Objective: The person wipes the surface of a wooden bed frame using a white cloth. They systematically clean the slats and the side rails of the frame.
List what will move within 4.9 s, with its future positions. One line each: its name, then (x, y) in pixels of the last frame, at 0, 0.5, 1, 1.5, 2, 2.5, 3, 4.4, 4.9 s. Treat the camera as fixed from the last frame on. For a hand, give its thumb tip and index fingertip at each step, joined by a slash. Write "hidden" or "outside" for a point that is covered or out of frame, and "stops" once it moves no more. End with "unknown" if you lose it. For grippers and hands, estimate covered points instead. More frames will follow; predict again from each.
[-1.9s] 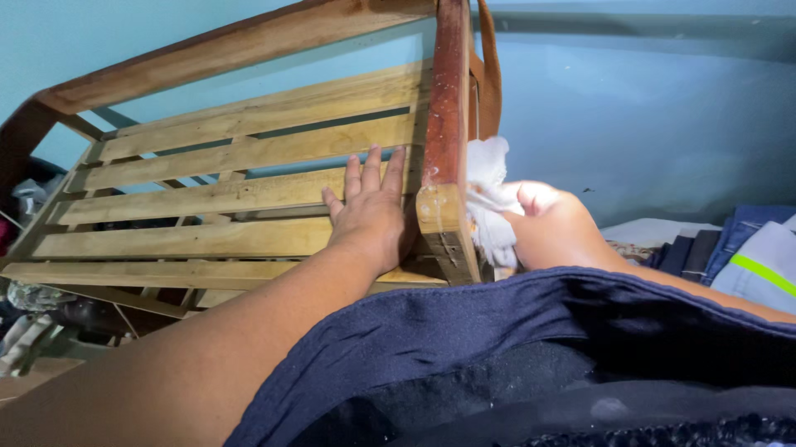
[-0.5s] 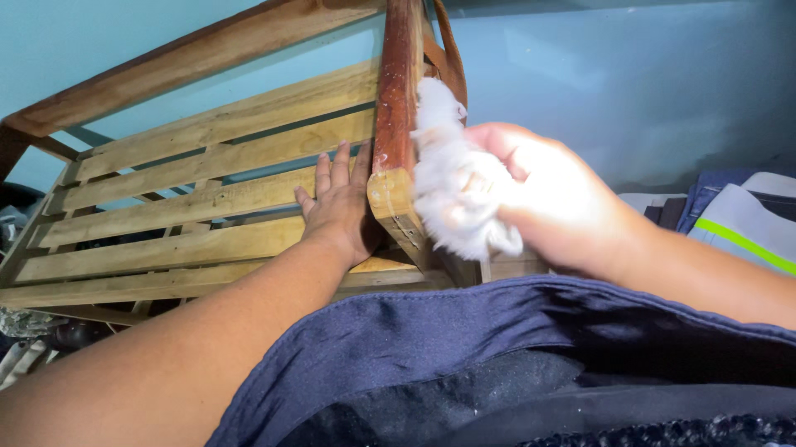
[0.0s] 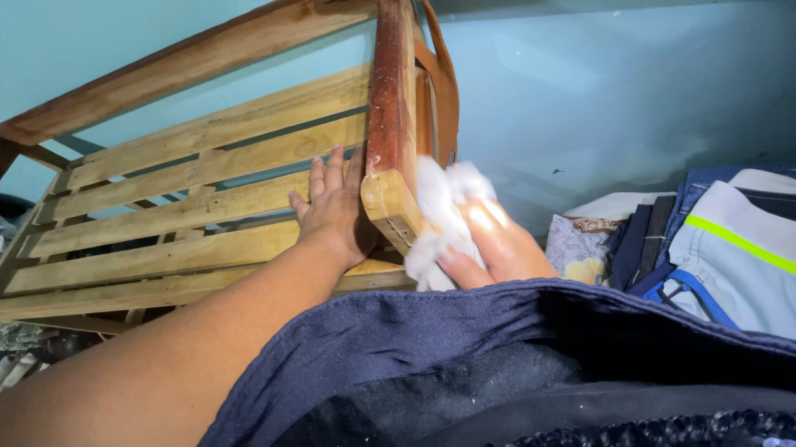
white cloth: (444, 221) (416, 50) (414, 99) (435, 57) (431, 134) (452, 215) (455, 209) (262, 246) (161, 282)
left hand: (390, 231)/(357, 148) (371, 219)/(357, 152) (380, 223)/(356, 151) (390, 205)/(361, 151) (384, 236)/(361, 145) (392, 223)/(363, 143) (385, 217)/(364, 145) (180, 356)/(147, 302) (161, 346)/(128, 300)
right hand: (447, 253)/(467, 204) (409, 38)/(411, 13) (416, 108)/(411, 63) (411, 19)/(401, 37) (444, 178)/(422, 134) (458, 248)/(451, 206) (465, 204)/(454, 187) (277, 282)/(247, 241) (175, 319)/(142, 268)

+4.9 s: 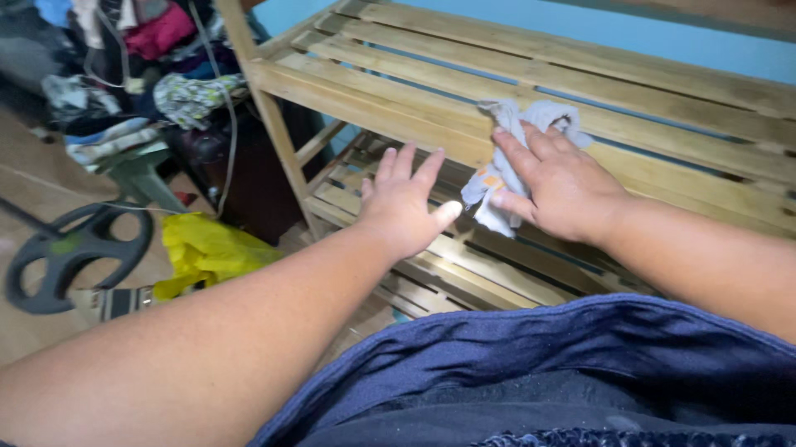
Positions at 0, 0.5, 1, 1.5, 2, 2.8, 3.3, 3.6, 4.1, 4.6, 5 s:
white cloth: (512, 155) (473, 154) (361, 139) (301, 94) (307, 110) (433, 156) (442, 155) (424, 160) (526, 177) (486, 116) (489, 63)
left hand: (457, 214)/(439, 149) (423, 196)/(384, 158) (345, 178)/(315, 166) (320, 174)/(307, 172) (328, 169)/(321, 172) (418, 142)/(431, 145) (418, 167)/(428, 181) (362, 179)/(373, 188) (395, 141)/(395, 136) (449, 92)/(461, 85) (404, 2)/(418, 12)
right hand: (494, 198)/(499, 129) (473, 187)/(463, 137) (365, 146)/(345, 123) (300, 97)/(284, 62) (324, 116)/(302, 91) (449, 174)/(427, 143) (437, 146)/(443, 103) (433, 185)/(408, 116) (546, 197)/(532, 161) (507, 78)/(491, 105) outside

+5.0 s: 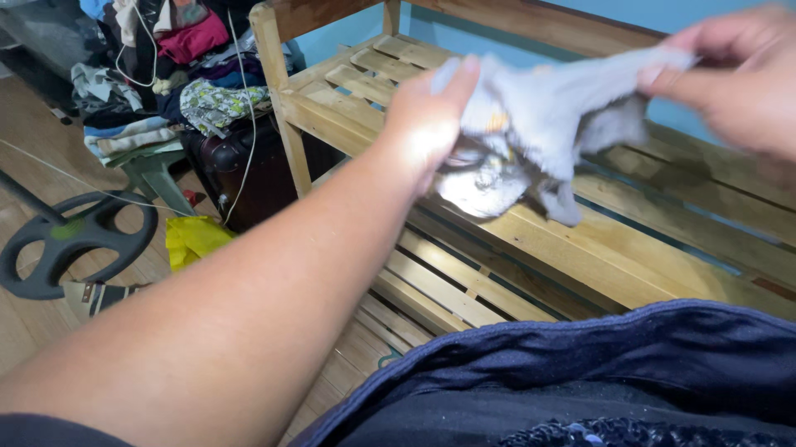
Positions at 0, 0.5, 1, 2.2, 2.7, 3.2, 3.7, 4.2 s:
white cloth: (535, 130) (612, 117) (660, 145) (635, 132) (637, 161) outside (572, 180) (530, 191)
left hand: (472, 65)/(480, 76) (538, 19)/(556, 34) (514, 137)/(517, 125) (594, 78)/(578, 16) (675, 109)/(644, 107) outside (512, 174)/(501, 165) (423, 143)/(403, 114)
right hand: (643, 73)/(647, 61) (782, 4)/(726, 27) outside/(751, 35) (697, 43)/(662, 39) (683, 137)/(657, 126) outside (633, 178)/(611, 172) (518, 237)/(476, 190)

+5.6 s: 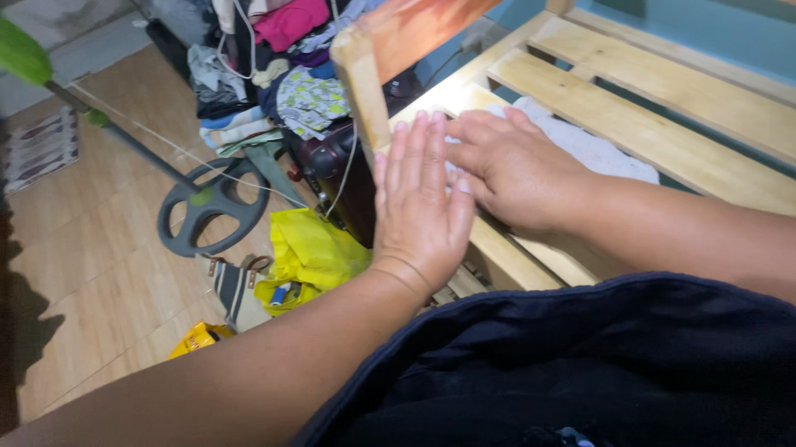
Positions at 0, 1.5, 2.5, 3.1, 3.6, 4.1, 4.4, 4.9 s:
white cloth: (566, 147) (548, 78) (558, 87) (568, 85) (499, 95) (452, 109) (683, 83) (650, 97)
left hand: (464, 186)/(432, 119) (467, 189)/(460, 153) (516, 189)/(489, 132) (513, 187)/(489, 132) (507, 172)/(493, 146) (492, 161)/(481, 167) (492, 157)/(477, 160) (516, 177)/(495, 125)
right hand: (453, 183)/(431, 147) (556, 7)/outside (546, 61)/(568, 21) (574, 84)/(566, 61) (497, 83)/(492, 71) (476, 124)/(458, 109) (675, 20)/(684, 2) (657, 134)/(647, 102)

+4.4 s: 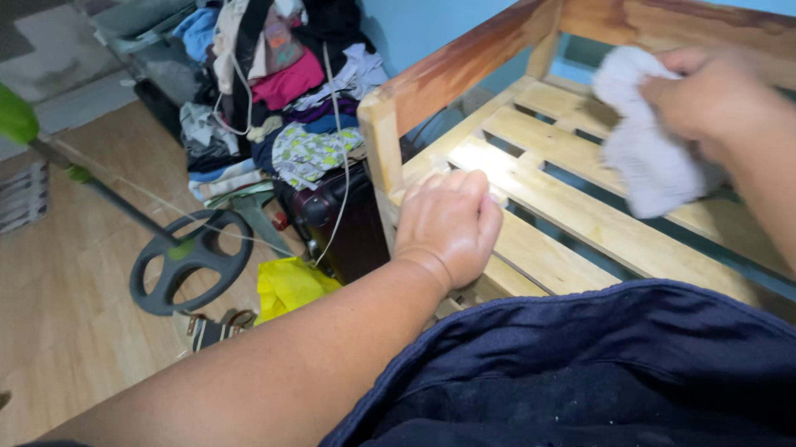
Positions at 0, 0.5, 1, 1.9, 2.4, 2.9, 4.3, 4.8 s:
white cloth: (649, 134) (624, 147) (699, 186) (758, 196) (675, 222) (575, 114) (723, 89) (658, 81)
left hand: (493, 200)/(480, 203) (515, 217)/(492, 172) (529, 219)/(514, 173) (615, 232)/(577, 179) (607, 211)/(579, 154) (614, 211)/(586, 166) (605, 200)/(581, 149) (612, 199)/(586, 146)
right hand: (636, 84)/(642, 70) (633, 178)/(621, 151) (736, 215)/(703, 188) outside (665, 216)/(672, 182) (549, 123)/(554, 93) (711, 91)/(726, 70) (648, 66)/(658, 54)

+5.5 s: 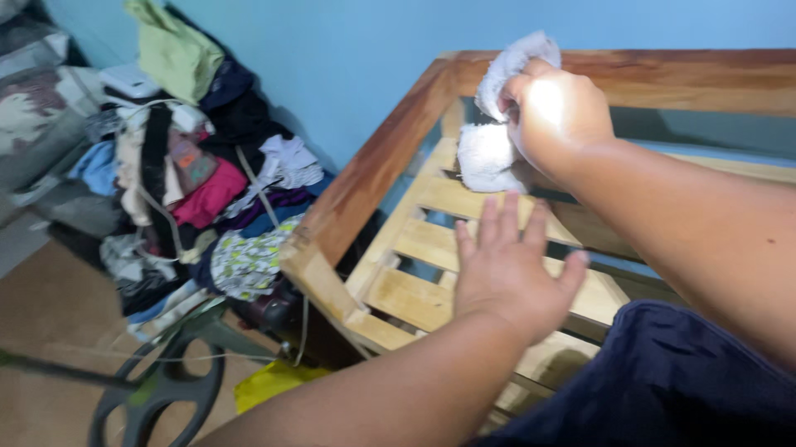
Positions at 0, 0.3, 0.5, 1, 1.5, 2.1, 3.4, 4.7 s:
white cloth: (500, 114) (684, 125) outside outside outside outside outside outside
left hand: (582, 258)/(534, 204) (553, 243)/(510, 189) (557, 240)/(515, 195) outside/(772, 195) unknown
right hand: (522, 117)/(508, 111) (718, 124)/(712, 117) outside outside outside outside outside outside

